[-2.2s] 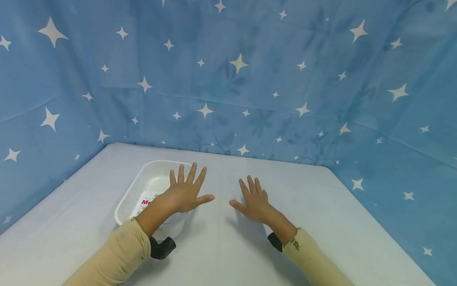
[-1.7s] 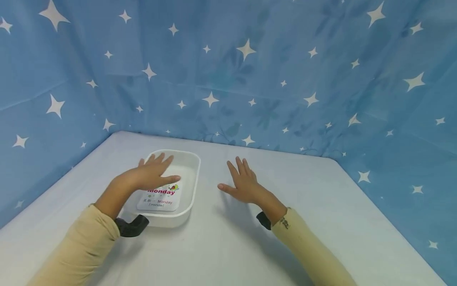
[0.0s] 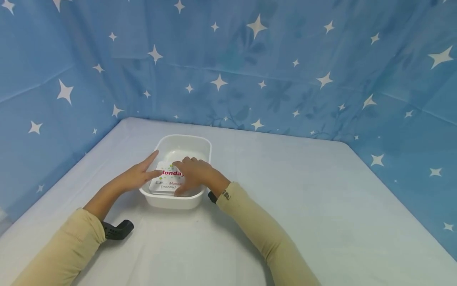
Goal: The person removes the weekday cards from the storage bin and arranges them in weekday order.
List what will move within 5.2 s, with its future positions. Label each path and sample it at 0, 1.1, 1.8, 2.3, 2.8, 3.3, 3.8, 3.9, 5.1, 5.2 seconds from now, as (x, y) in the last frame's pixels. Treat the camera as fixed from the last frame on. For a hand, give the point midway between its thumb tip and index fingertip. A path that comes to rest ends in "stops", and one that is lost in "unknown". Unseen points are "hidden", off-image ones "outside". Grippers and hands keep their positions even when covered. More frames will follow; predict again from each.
Monday card: (169, 178) (192, 151) (223, 154) (226, 160) (224, 166) (223, 167) stops
right hand: (177, 179) (200, 156) (230, 160) (234, 165) (231, 171) (230, 172) (231, 174) (231, 174) (206, 146) (196, 147)

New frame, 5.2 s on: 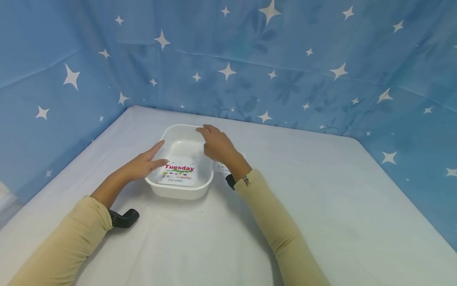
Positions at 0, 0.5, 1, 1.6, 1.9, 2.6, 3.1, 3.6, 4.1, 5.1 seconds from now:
Tuesday card: (179, 172) (179, 172) (178, 174) (176, 169) (177, 166) (194, 144) (217, 147) (240, 151) (263, 160) (265, 167)
right hand: (203, 139) (181, 165) (183, 172) (182, 170) (182, 168) (201, 148) (223, 151) (247, 156) (272, 162) (273, 170)

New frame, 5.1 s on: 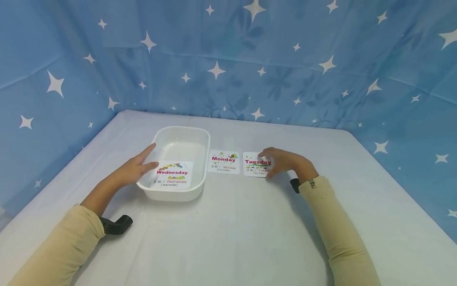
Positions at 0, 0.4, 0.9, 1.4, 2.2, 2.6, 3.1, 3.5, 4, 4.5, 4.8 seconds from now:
Wednesday card: (172, 176) (172, 176) (172, 176) (172, 176) (172, 176) (172, 176) (169, 178) (169, 177) (170, 166) (190, 149) (195, 151)
right hand: (266, 167) (266, 169) (266, 170) (254, 156) (175, 164) (174, 174) (176, 177) (175, 176) (177, 166) (198, 151) (205, 153)

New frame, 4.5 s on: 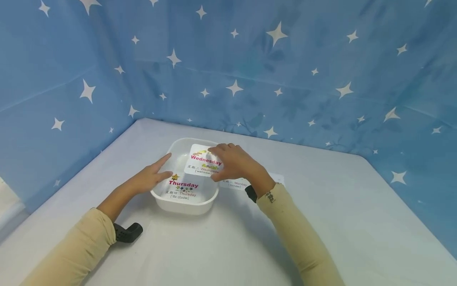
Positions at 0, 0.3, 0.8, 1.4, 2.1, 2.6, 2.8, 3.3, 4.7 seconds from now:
Wednesday card: (205, 161) (210, 163) (223, 164) (253, 169) (293, 178) (305, 185) stops
right hand: (213, 164) (219, 166) (232, 169) (261, 173) (301, 182) (313, 190) (312, 192) (313, 192) (197, 166)

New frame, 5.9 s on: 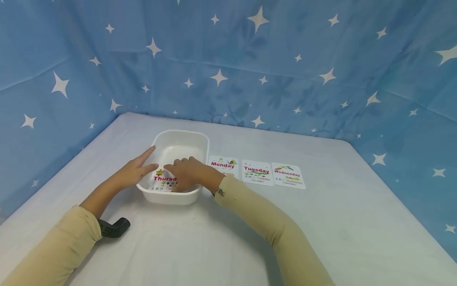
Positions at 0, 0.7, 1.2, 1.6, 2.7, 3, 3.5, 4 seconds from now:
Thursday card: (168, 181) (178, 160) (210, 158) (226, 165) (219, 194) stops
right hand: (169, 181) (182, 161) (214, 158) (229, 166) (223, 197) (222, 198) (222, 192) (186, 162)

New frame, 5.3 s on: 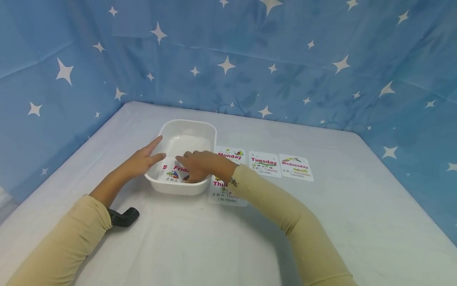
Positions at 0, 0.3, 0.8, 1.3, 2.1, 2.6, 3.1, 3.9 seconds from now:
Friday card: (184, 171) (184, 170) (181, 168) (179, 171) (217, 152) (260, 175) (270, 186) (268, 191)
right hand: (181, 172) (182, 172) (177, 172) (175, 175) (218, 159) (259, 183) (270, 191) (267, 197)

